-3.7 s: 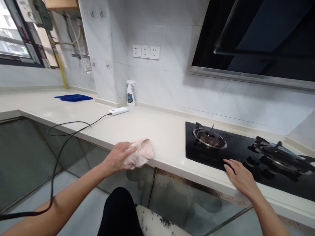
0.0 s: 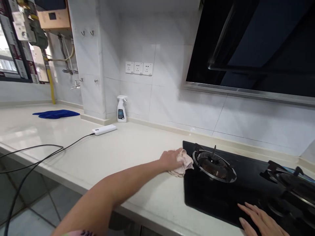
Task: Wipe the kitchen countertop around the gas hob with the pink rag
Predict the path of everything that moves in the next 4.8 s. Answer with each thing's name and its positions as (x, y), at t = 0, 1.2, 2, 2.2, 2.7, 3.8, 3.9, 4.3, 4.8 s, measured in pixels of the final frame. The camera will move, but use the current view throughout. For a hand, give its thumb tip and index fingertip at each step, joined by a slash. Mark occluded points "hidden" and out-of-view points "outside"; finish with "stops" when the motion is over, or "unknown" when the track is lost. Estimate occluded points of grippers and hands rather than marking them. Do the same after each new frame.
pink rag: (183, 163) (169, 162) (101, 150) (105, 155) (174, 222) (184, 144) (185, 147) (186, 187) outside
left hand: (184, 163)/(183, 152) (170, 163)/(169, 157) (104, 150)/(101, 146) (108, 154)/(105, 149) (170, 230)/(176, 216) (186, 140)/(184, 139) (187, 144)/(185, 142) (190, 185)/(187, 174) outside

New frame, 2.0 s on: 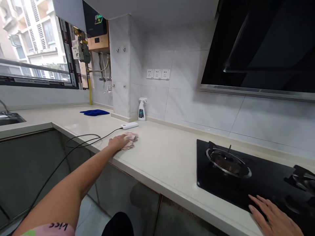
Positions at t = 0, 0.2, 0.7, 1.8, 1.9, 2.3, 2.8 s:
pink rag: (129, 140) (133, 143) (188, 194) (198, 142) (199, 144) (198, 174) outside
left hand: (132, 139)/(129, 137) (135, 142)/(132, 139) (184, 198)/(189, 191) (200, 138)/(198, 138) (201, 141)/(199, 140) (202, 172)/(200, 165) outside

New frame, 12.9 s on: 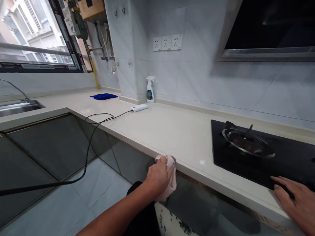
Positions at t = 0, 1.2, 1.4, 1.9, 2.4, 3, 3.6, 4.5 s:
pink rag: (169, 176) (163, 148) (156, 150) (177, 157) (285, 209) outside hidden outside
left hand: (172, 166)/(166, 165) (150, 120)/(151, 122) (153, 122)/(153, 126) (156, 127)/(154, 130) (174, 136)/(172, 136) (188, 147)/(184, 145) (188, 146)/(184, 145) outside
right hand: (274, 186)/(270, 180) (162, 146)/(166, 133) (139, 160)/(144, 142) (169, 167)/(170, 154) (282, 215)/(288, 204) unknown

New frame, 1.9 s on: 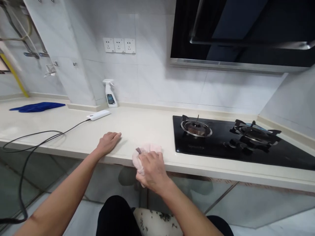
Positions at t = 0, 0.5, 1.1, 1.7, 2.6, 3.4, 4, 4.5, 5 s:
pink rag: (145, 159) (218, 169) outside outside (257, 209) (303, 235) outside (269, 214) (209, 161)
left hand: (121, 135)/(121, 138) (140, 140)/(139, 140) (155, 146)/(152, 145) (154, 146)/(151, 146) (229, 204)/(218, 196) (275, 214)/(269, 208) (254, 188)/(241, 194) (300, 224)/(276, 192) (180, 140)/(178, 134)
right hand: (138, 172)/(138, 159) (217, 174)/(219, 165) outside outside (309, 185)/(306, 171) outside outside outside/(272, 185) (214, 154)/(210, 147)

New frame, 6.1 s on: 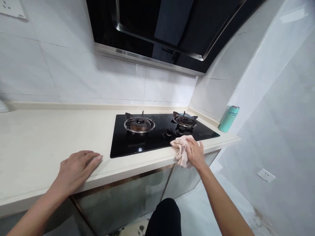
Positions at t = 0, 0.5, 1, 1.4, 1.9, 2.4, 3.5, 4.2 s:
pink rag: (183, 149) (208, 144) (189, 145) (153, 156) (182, 149) (184, 148) (192, 149) (141, 164)
right hand: (187, 145)/(183, 143) (199, 137)/(209, 137) (183, 143)/(185, 144) (154, 153)/(154, 155) (196, 135)/(195, 135) (175, 148)/(173, 142) (188, 144)/(188, 143) (131, 183)/(129, 175)

